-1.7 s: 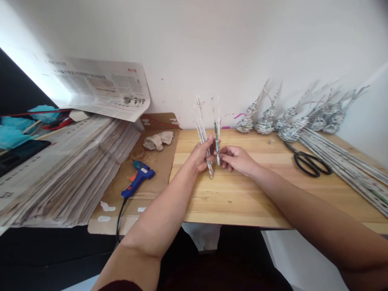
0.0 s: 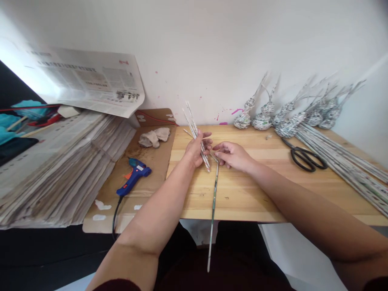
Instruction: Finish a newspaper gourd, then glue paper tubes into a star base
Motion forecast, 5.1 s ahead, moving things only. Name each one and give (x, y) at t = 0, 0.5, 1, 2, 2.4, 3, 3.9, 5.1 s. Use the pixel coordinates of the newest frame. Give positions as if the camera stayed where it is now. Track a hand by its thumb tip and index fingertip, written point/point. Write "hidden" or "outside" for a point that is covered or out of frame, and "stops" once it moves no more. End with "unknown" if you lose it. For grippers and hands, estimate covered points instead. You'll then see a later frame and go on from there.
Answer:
bunch of folded paper tubes: (198, 139) (196, 140) (196, 136) (198, 141) (199, 143) (233, 250) (221, 226) outside
green-printed paper tube: (217, 171) (214, 173) (214, 173) (214, 173) (214, 173) (214, 173) (217, 180) (196, 208)
blue hot glue gun: (136, 175) (136, 175) (133, 172) (227, 58) (273, 145) (384, 144) (335, 246) (227, 181)
left hand: (200, 126)/(209, 134) (201, 131)/(207, 134) (205, 133)/(208, 135) unknown
right hand: (214, 154)/(214, 151) (215, 143)/(216, 141) (117, 190)/(122, 187) (189, 136)/(193, 123) (245, 160)/(247, 173) unknown

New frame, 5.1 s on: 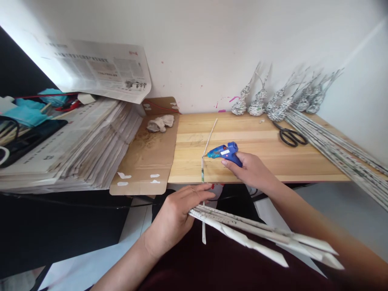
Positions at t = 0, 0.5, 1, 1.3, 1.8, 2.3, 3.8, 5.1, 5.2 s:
bunch of folded paper tubes: (233, 224) (231, 223) (225, 211) (216, 182) (215, 182) (214, 181) (213, 176) stops
blue hot glue gun: (226, 153) (223, 153) (220, 152) (219, 152) stops
left hand: (200, 205)/(216, 196) (199, 206)/(215, 197) (196, 198)/(212, 187) (196, 185)/(209, 178) (197, 185)/(209, 178) (196, 185)/(209, 178) (198, 179)/(208, 172) stops
right hand: (223, 160)/(235, 169) (221, 159)/(231, 167) (219, 160)/(225, 162) (218, 160)/(225, 163) (219, 160)/(223, 159) (218, 161)/(222, 159) (216, 160)/(221, 162) stops

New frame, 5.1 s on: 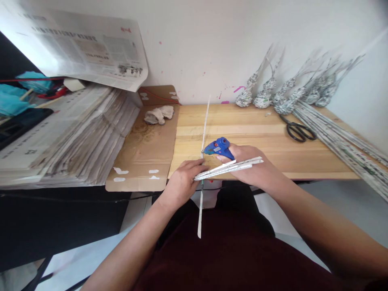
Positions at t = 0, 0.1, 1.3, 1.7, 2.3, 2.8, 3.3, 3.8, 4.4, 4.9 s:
bunch of folded paper tubes: (215, 171) (215, 171) (215, 171) (215, 170) (179, 149) (168, 143) (172, 146) (174, 144) (206, 124) (204, 123)
white newspaper tube: hidden hidden hidden hidden hidden hidden hidden (183, 138) (226, 123) (229, 128)
blue hot glue gun: (219, 148) (220, 148) (220, 147) (220, 147) (243, 146) (236, 146) (229, 153) (225, 150) (236, 133) (234, 124)
left hand: (199, 175)/(210, 167) (199, 175)/(210, 167) (201, 175)/(210, 167) (200, 175)/(210, 167) (187, 168)/(190, 160) (180, 134)/(195, 126) (187, 141)/(189, 138) (194, 141)/(197, 142) (215, 143)/(221, 140) (212, 141)/(217, 139)
right hand: (218, 155)/(224, 155) (218, 155)/(224, 156) (217, 156)/(223, 159) (219, 155)/(225, 157) (237, 154)/(237, 154) (219, 159)/(223, 154) (207, 168)/(215, 159) (205, 164)/(212, 161) (211, 148)/(218, 144) (210, 138)/(219, 132)

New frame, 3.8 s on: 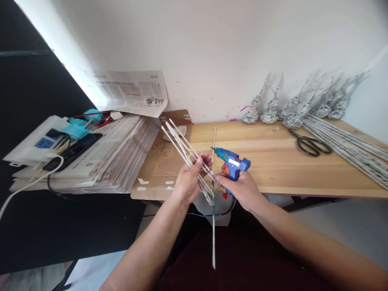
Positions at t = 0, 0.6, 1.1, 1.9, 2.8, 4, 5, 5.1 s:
bunch of folded paper tubes: (188, 158) (214, 142) (212, 141) (200, 141) (202, 140) (216, 165) (217, 168) (218, 167)
green-printed paper tube: (213, 184) (213, 184) (213, 184) (213, 184) (213, 184) (213, 184) (213, 174) (213, 174)
white newspaper tube: (195, 154) (231, 141) (235, 145) (234, 150) (232, 152) (217, 161) stops
blue hot glue gun: (232, 164) (240, 149) (239, 141) (238, 142) (235, 144) hidden (238, 146) (238, 146)
left hand: (204, 156)/(207, 157) (222, 158)/(227, 155) (220, 156)/(224, 154) (205, 153)/(209, 152) (205, 153)/(209, 152) (202, 165)/(213, 162) (205, 168)/(213, 168) (207, 168)/(213, 168)
right hand: (214, 176)/(221, 174) (219, 162)/(225, 158) (219, 153)/(227, 148) stops

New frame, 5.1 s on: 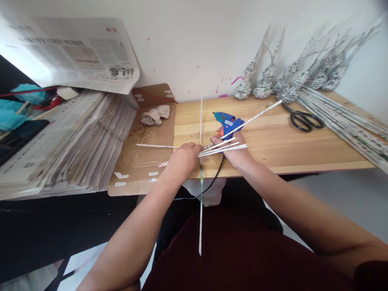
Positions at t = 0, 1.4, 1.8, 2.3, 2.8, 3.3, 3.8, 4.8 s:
bunch of folded paper tubes: (207, 151) (203, 152) (204, 151) (198, 147) (202, 152) (202, 160) (204, 162) (202, 167)
blue hot glue gun: (229, 125) (310, 172) (307, 184) (293, 186) (293, 172) (317, 136) (333, 154) (224, 132)
left hand: (194, 153)/(202, 153) (187, 157)/(202, 148) (188, 157)/(201, 148) (188, 156)/(200, 140) (186, 160)/(204, 140) (185, 163)/(202, 144) (191, 162)/(204, 150) (194, 164)/(204, 157)
right hand: (211, 138)/(218, 134) (278, 184)/(283, 171) (275, 195)/(277, 189) (265, 197)/(265, 191) (268, 182)/(267, 174) (283, 139)/(289, 137) (301, 157)/(300, 151) (213, 145)/(215, 140)

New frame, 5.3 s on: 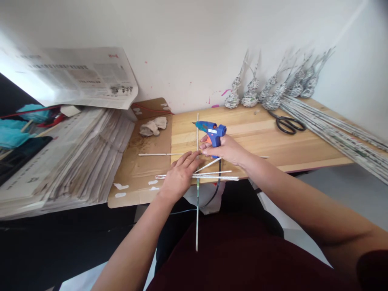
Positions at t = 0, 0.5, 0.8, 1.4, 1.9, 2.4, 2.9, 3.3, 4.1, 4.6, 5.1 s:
bunch of folded paper tubes: (200, 175) (200, 182) (202, 188) (201, 206) (201, 192) (201, 177) (202, 176) (201, 176) (201, 175) (201, 174) (198, 163)
blue hot glue gun: (212, 133) (209, 140) (216, 140) (232, 155) (241, 151) (227, 145) (228, 140) (208, 140) (217, 137) stops
left hand: (191, 170)/(203, 161) (187, 174)/(207, 164) (189, 178)/(210, 165) (193, 187)/(207, 179) (189, 180)/(202, 170) (196, 169)/(202, 158) (195, 169)/(202, 159) (195, 169)/(202, 159) (194, 169)/(202, 160) (193, 169)/(202, 160) (185, 168)/(199, 151)
right hand: (203, 153)/(203, 142) (201, 156)/(200, 152) (203, 155)/(206, 156) (215, 173)/(216, 166) (226, 157)/(226, 160) (216, 152)/(216, 156) (217, 146)/(215, 152) (199, 147)/(199, 149) (205, 141)/(207, 144) stops

